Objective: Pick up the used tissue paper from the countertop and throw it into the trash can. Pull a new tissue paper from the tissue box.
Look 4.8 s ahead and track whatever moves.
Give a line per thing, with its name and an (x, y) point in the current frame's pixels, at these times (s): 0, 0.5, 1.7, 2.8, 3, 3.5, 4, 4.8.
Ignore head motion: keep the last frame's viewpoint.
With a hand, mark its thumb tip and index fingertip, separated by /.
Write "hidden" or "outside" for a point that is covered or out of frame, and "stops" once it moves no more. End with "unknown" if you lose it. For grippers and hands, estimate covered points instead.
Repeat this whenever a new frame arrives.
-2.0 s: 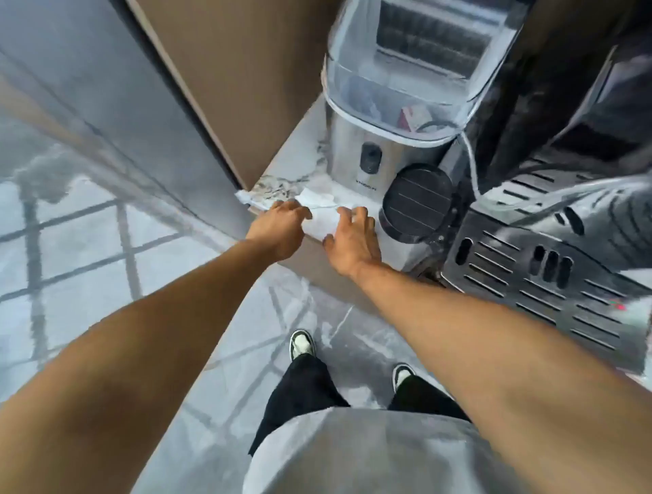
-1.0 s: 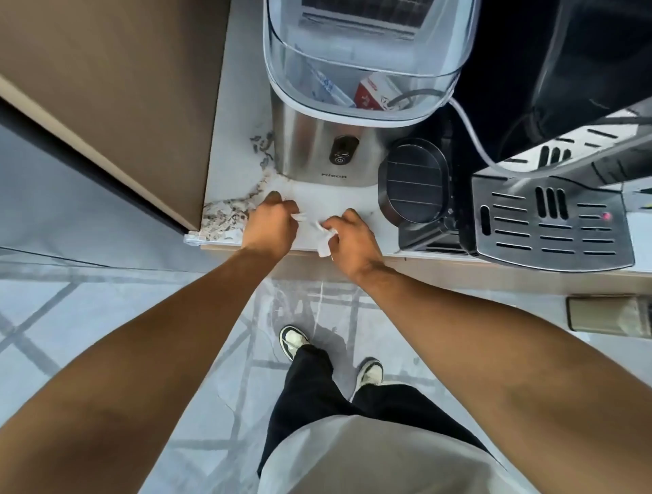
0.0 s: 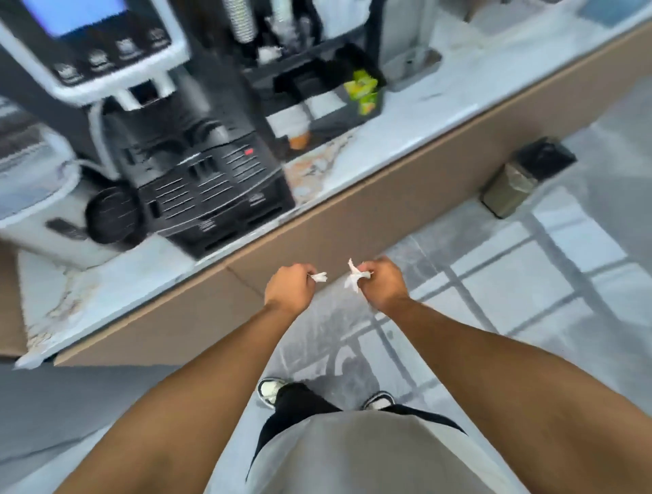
crumpled white used tissue: (354, 275) (471, 267) (588, 173) (534, 188) (529, 190) (515, 181) stops
small white tissue scrap: (319, 277) (480, 240) (611, 93) (560, 131) (551, 136) hidden hidden hidden
left hand: (307, 278)/(318, 278) (474, 233)/(482, 236) (609, 91)/(610, 90) (555, 132)/(555, 131) (550, 139)/(549, 136) (554, 143)/(546, 139) (593, 90)/(582, 87) outside
right hand: (359, 281)/(356, 277) (518, 257)/(516, 251) outside (581, 138)/(581, 135) (573, 141)/(570, 142) (580, 135)/(584, 131) (612, 90)/(608, 90) outside

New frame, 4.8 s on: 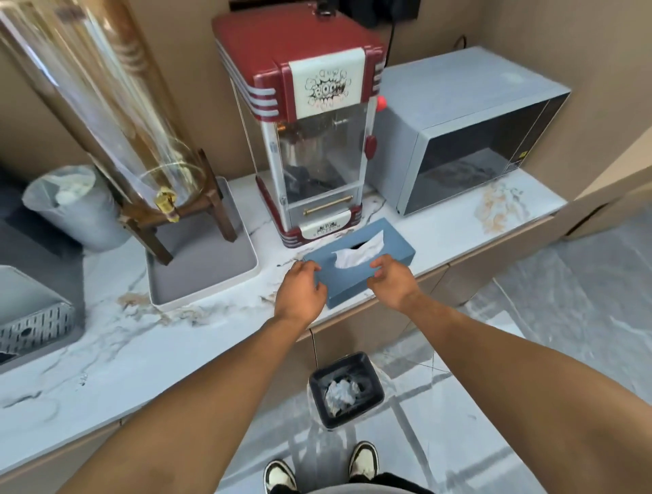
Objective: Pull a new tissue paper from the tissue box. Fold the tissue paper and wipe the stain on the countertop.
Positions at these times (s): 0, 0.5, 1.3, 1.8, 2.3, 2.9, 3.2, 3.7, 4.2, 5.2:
white tissue sheet: (360, 252) (355, 255) (342, 238) (278, 233) (220, 314) (180, 355) (191, 353) (175, 361) (135, 394) (56, 449)
left hand: (319, 284)/(317, 268) (346, 264)/(341, 246) (319, 210)/(322, 211) (246, 206)/(254, 207) (170, 295)/(170, 289) (131, 335)/(141, 341) (151, 363)/(146, 337) (132, 369)/(127, 368) (102, 402)/(102, 396) (22, 446)/(33, 445)
right hand: (371, 280)/(371, 268) (374, 261)/(358, 238) (351, 210)/(351, 212) (300, 214)/(309, 216) (223, 294)/(241, 271) (188, 357)/(179, 332) (197, 334)/(192, 332) (182, 336)/(188, 336) (128, 366)/(139, 367) (54, 431)/(64, 418)

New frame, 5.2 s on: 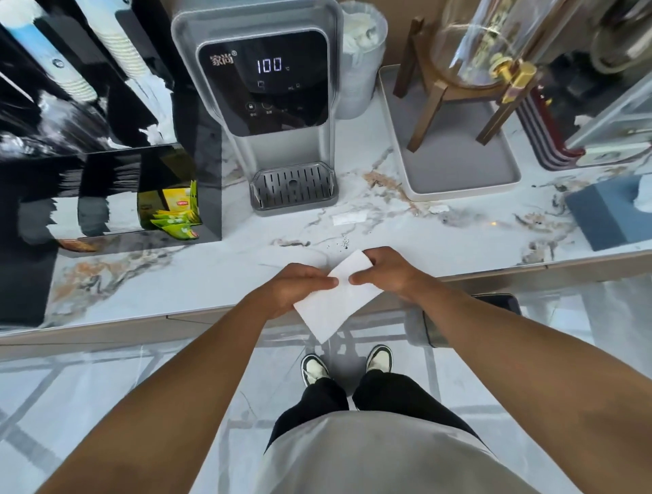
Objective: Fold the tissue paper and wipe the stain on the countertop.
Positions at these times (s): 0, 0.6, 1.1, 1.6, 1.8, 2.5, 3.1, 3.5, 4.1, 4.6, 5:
white tissue sheet: (338, 295) (375, 278) (402, 262) (403, 239) (395, 238) (375, 232) (359, 235) (325, 227) (323, 230) (323, 248) (297, 247)
left hand: (336, 285)/(334, 287) (359, 276)/(353, 281) (391, 269)/(379, 273) (394, 258)/(378, 267) (386, 260)/(374, 272) (266, 256)/(251, 235) stops
right hand: (352, 282)/(353, 272) (391, 260)/(393, 258) (414, 240)/(413, 229) (406, 256)/(404, 240) (402, 257)/(398, 230) (359, 242)/(363, 214) (364, 246)/(349, 219) (364, 245)/(322, 236) (363, 243)/(322, 239) (354, 240)/(326, 254) (333, 240)/(298, 252)

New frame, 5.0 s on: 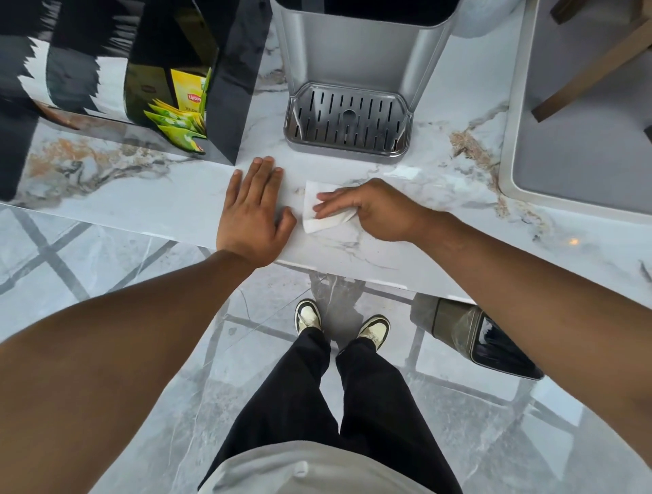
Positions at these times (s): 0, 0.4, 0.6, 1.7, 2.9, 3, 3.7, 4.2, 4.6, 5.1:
white tissue sheet: (326, 208) (327, 253) (346, 248) (360, 232) (376, 228) (373, 229) (365, 223) (351, 241) (360, 237) (385, 212)
right hand: (375, 213)/(324, 214) (378, 236)/(333, 265) (398, 225)/(354, 256) (388, 275)/(349, 228) (384, 272)/(379, 213) (394, 270)/(385, 215) (376, 240)/(372, 203) (361, 238)/(361, 219) (373, 225)/(372, 228) (406, 213)/(399, 209)

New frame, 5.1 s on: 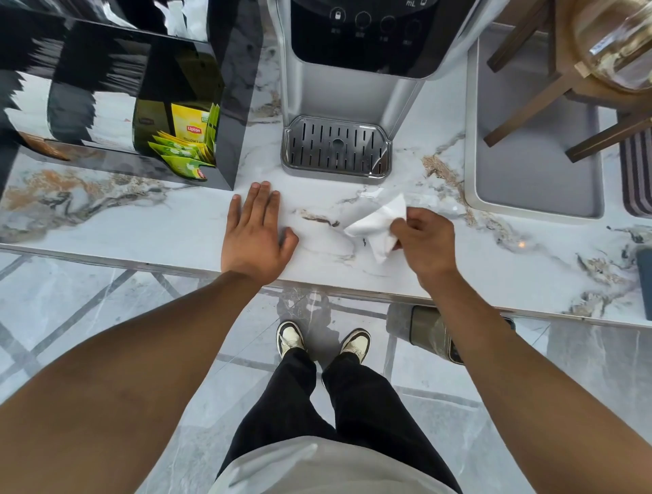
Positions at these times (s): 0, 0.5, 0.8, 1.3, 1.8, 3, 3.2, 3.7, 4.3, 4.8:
white tissue sheet: (378, 226) (388, 201) (378, 221) (379, 212) (357, 244) (334, 279) (389, 219) (334, 238) (417, 249) (400, 256)
right hand: (397, 226)/(390, 222) (402, 196)/(398, 191) (395, 234)/(389, 218) (394, 214)/(388, 206) (379, 245)/(360, 240) (364, 269)/(349, 259) (400, 224)/(394, 207) (353, 238)/(341, 225) (432, 262)/(428, 242) (425, 275)/(426, 259)

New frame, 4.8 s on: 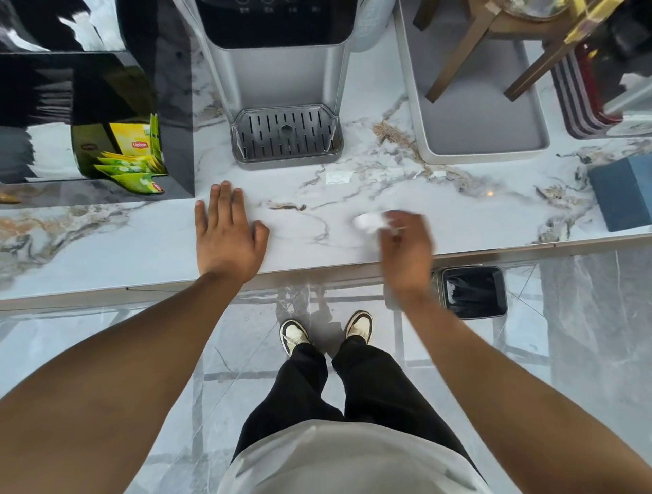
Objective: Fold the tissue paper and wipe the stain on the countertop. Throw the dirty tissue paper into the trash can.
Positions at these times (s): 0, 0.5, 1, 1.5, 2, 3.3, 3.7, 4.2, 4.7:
white tissue sheet: (371, 223) (275, 262) (273, 209) (263, 249) (369, 240) (330, 264) (409, 299) (550, 338) (557, 316)
left hand: (253, 222)/(231, 192) (252, 221)/(232, 191) (242, 217)/(232, 192) (241, 222)/(234, 193) (240, 218)/(232, 191) (278, 226)/(277, 213) (406, 294)/(412, 283) (543, 336)/(550, 344) (547, 318)/(554, 313)
right hand: (398, 236)/(395, 221) (295, 268)/(279, 257) (302, 221)/(278, 205) (283, 240)/(265, 230) (397, 243)/(387, 227) (347, 266)/(338, 256) (414, 297)/(410, 287) (567, 340)/(563, 336) (563, 324)/(560, 320)

